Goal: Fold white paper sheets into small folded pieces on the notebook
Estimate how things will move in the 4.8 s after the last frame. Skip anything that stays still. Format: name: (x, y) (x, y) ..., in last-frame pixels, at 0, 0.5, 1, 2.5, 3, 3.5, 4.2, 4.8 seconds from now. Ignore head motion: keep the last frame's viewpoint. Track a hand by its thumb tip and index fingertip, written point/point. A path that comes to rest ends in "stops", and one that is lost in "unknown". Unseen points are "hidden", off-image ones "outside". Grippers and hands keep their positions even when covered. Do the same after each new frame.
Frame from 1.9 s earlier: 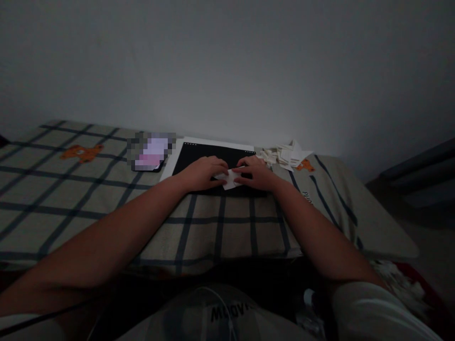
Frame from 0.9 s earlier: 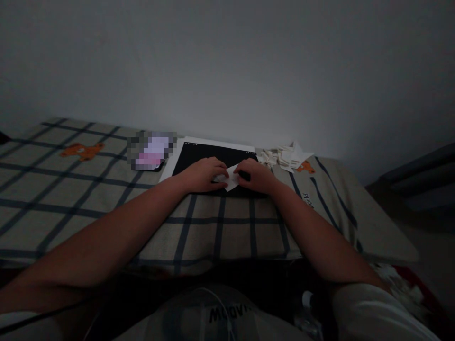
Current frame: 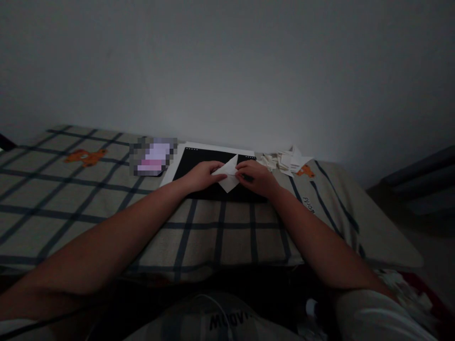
right hand: (239, 177)/(236, 177) (237, 179)/(229, 177) (236, 172)/(234, 175) (238, 169)/(236, 168) (238, 169)/(237, 169) stops

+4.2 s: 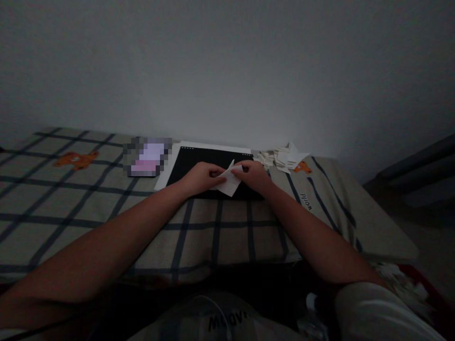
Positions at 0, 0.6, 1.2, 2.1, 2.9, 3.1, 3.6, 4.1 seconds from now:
small folded white paper: (229, 180) (228, 179) (226, 179) (228, 181) (235, 184) (231, 173) (230, 170) (229, 170)
left hand: (227, 180)/(229, 177) (225, 179)/(228, 177) (224, 173)/(223, 177) (224, 174)/(226, 177) (228, 190)/(234, 188) (226, 187)/(230, 179) (228, 193)/(230, 174) (225, 200)/(231, 179)
right hand: (233, 171)/(231, 170) (233, 171)/(231, 170) (231, 174)/(228, 171) (234, 173)/(230, 167) (235, 172)/(233, 172) (236, 165)/(237, 163) (240, 169)/(236, 164) (242, 166)/(239, 169)

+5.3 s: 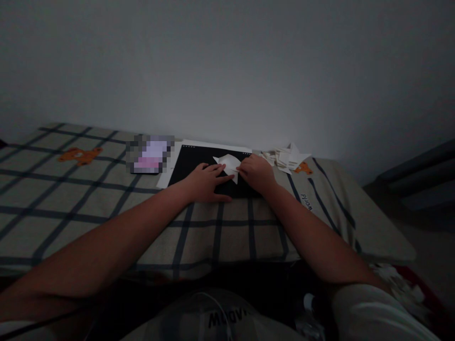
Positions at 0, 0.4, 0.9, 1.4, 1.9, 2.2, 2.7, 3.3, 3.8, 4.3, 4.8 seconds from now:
right hand: (239, 170)/(240, 173) (239, 175)/(239, 177) (241, 177)/(238, 178) (240, 179)/(239, 182) (239, 180)/(237, 183) (237, 184)/(235, 183) (231, 184)/(232, 178) (232, 178)/(232, 176) (239, 168)/(233, 164) (237, 171)/(228, 164) (238, 171)/(229, 165)

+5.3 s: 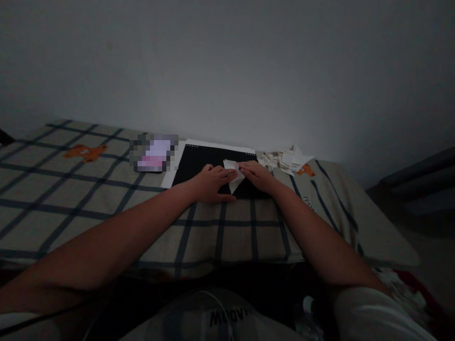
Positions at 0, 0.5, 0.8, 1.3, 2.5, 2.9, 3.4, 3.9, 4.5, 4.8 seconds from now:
left hand: (235, 200)/(239, 175) (235, 204)/(241, 179) (234, 206)/(240, 183) (234, 207)/(240, 183) (230, 187)/(233, 173) (229, 180)/(229, 175) (230, 183)/(230, 172) stops
right hand: (241, 171)/(232, 166) (241, 171)/(232, 163) (240, 171)/(231, 163) (239, 172)/(230, 164) (234, 181)/(228, 169) (236, 179)/(231, 171) (233, 183)/(228, 174) (233, 182)/(227, 172) (233, 184)/(227, 173) (231, 186)/(227, 172)

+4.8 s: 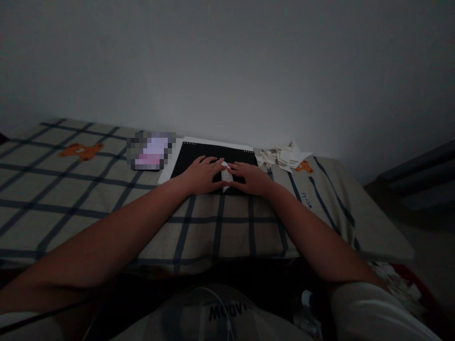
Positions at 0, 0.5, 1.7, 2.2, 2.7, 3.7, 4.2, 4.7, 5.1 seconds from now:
small folded white paper: (227, 175) (226, 169) (224, 166) (224, 167) (229, 172) (222, 166) (220, 165) (222, 167) (224, 170)
right hand: (229, 184)/(225, 170) (233, 173)/(231, 173) (231, 184)/(233, 186) (236, 174)/(232, 176) (237, 176)/(229, 174) (234, 181)/(227, 179) (235, 174)/(232, 177) (237, 170)/(235, 174) (234, 176)/(233, 169)

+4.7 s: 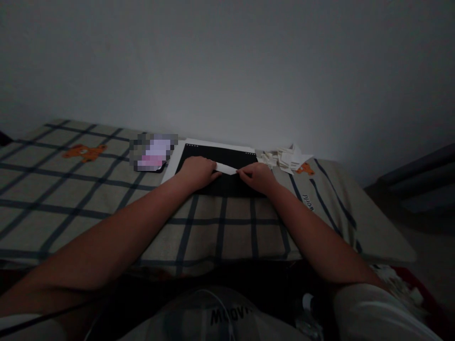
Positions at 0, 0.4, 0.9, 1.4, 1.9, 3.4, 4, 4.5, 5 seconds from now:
small folded white paper: (224, 169) (225, 172) (228, 174) (229, 172) (233, 171) (232, 176) stops
left hand: (221, 175)/(211, 171) (223, 176)/(215, 170) (225, 179)/(219, 171) (220, 169)/(220, 168) (226, 173)/(231, 168) (227, 188)/(232, 179) (226, 188)/(233, 180) (224, 185)/(229, 179) (223, 184)/(231, 178)
right hand: (239, 172)/(236, 175) (236, 177)/(234, 171) (238, 170)/(239, 174) (239, 173)/(236, 171) (241, 171)/(241, 172) (239, 174)/(236, 163) (240, 172)/(237, 163) (241, 176)/(238, 176) (241, 182)/(236, 184)

